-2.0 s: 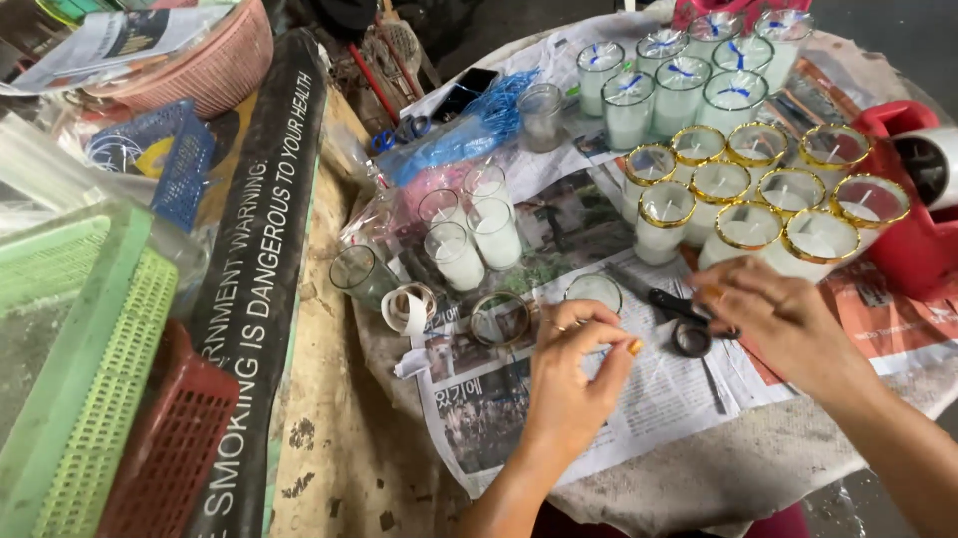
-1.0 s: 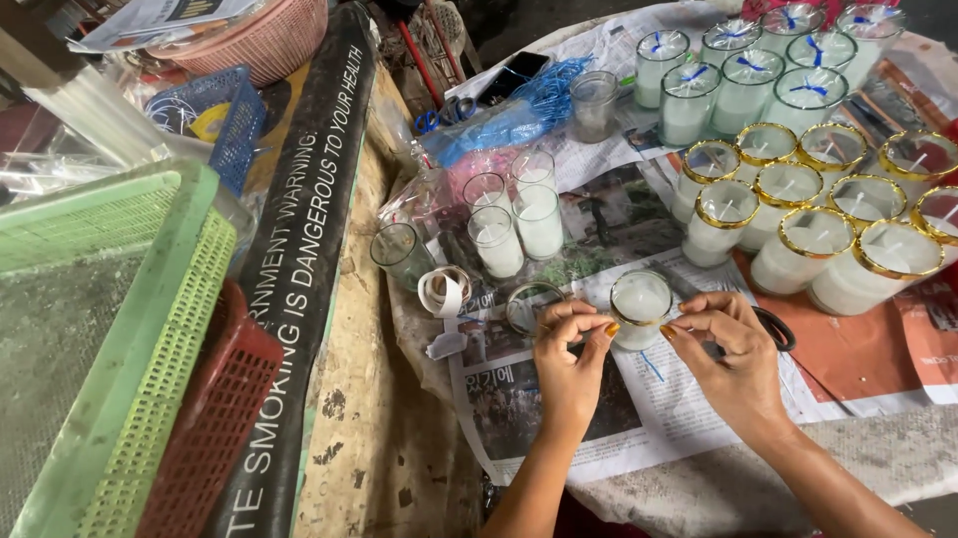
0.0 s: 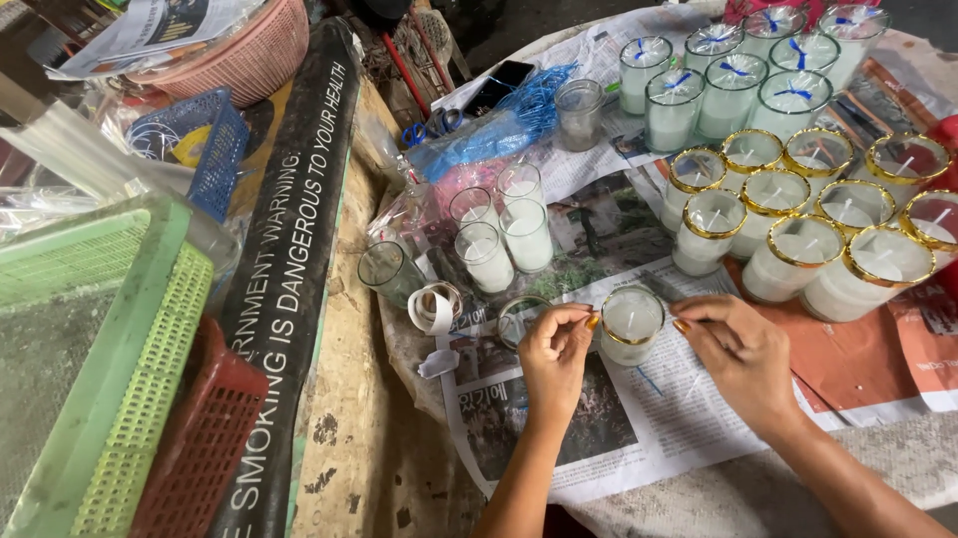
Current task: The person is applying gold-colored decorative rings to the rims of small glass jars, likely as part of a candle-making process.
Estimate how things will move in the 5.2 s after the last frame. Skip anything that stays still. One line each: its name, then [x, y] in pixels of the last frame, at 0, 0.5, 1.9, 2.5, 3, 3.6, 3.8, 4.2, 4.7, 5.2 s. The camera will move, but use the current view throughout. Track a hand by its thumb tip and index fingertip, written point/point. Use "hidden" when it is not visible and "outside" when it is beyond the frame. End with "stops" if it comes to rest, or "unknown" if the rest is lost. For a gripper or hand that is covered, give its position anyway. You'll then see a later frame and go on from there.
strip of clear tape: hidden hidden hidden hidden [890, 348] [653, 347] [649, 348] [640, 349] [629, 335] [626, 330]
left hand: [592, 323]/[589, 320] [636, 342]/[626, 330] [634, 348]/[601, 328] [539, 345]/[530, 342] [619, 347]/[602, 266] [637, 354]/[624, 357] [624, 354]/[623, 361] [610, 350]/[608, 349] [601, 335]/[601, 331] [604, 319]/[600, 320]
right hand: [682, 327]/[680, 320] [651, 349]/[647, 335] outside outside [910, 350]/[871, 350] [684, 341]/[660, 346] [742, 322]/[690, 315] [672, 343]/[668, 346] [662, 336]/[662, 330] [651, 331]/[657, 323]

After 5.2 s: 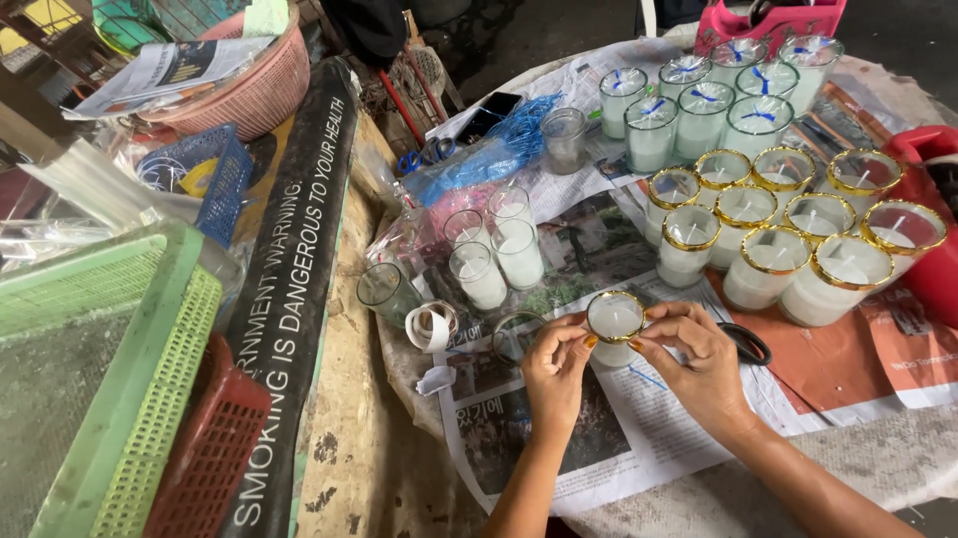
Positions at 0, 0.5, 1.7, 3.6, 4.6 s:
left hand: [592, 333]/[589, 333] [592, 334]/[585, 332] [612, 346]/[605, 348] unknown

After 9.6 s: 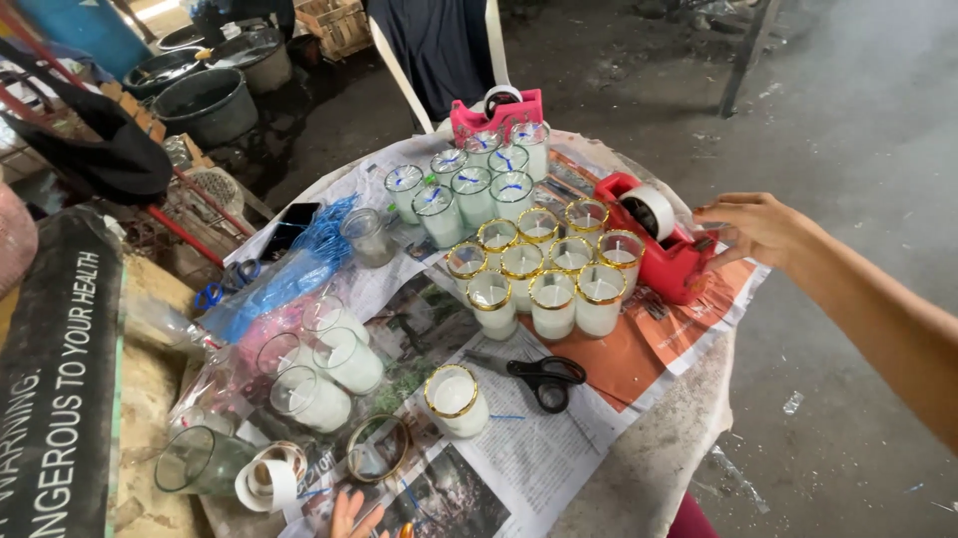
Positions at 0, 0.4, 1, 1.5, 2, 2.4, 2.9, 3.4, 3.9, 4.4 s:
strip of clear tape: hidden hidden [704, 268] [637, 326] [530, 419] [495, 430] [475, 415] [468, 410] [474, 406] hidden
right hand: [694, 212]/[696, 219] [720, 273]/[713, 270] [721, 270]/[718, 269] [672, 326]/[661, 338] [541, 401]/[540, 421] [558, 390]/[510, 384] [505, 406]/[503, 399] [498, 405]/[495, 399] [496, 394]/[500, 377] [518, 372]/[513, 369]

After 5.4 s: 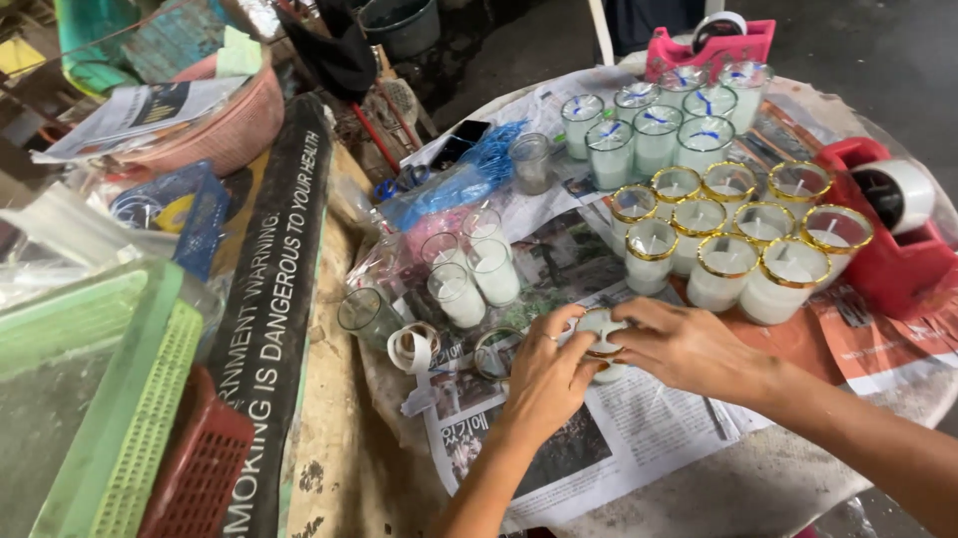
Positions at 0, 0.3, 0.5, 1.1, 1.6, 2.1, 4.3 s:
gold-rimmed glass candle jar: [602, 344] [596, 342] [568, 284] [591, 249] [592, 247] [592, 246] hidden
left hand: [600, 360]/[584, 344] [616, 366]/[579, 314] [594, 308]/[556, 268] [607, 277]/[570, 235] [610, 276]/[580, 237] [605, 273]/[555, 218] unknown
right hand: [623, 350]/[623, 344] [699, 309]/[685, 293] [693, 311]/[681, 299] [681, 321]/[669, 309] stops

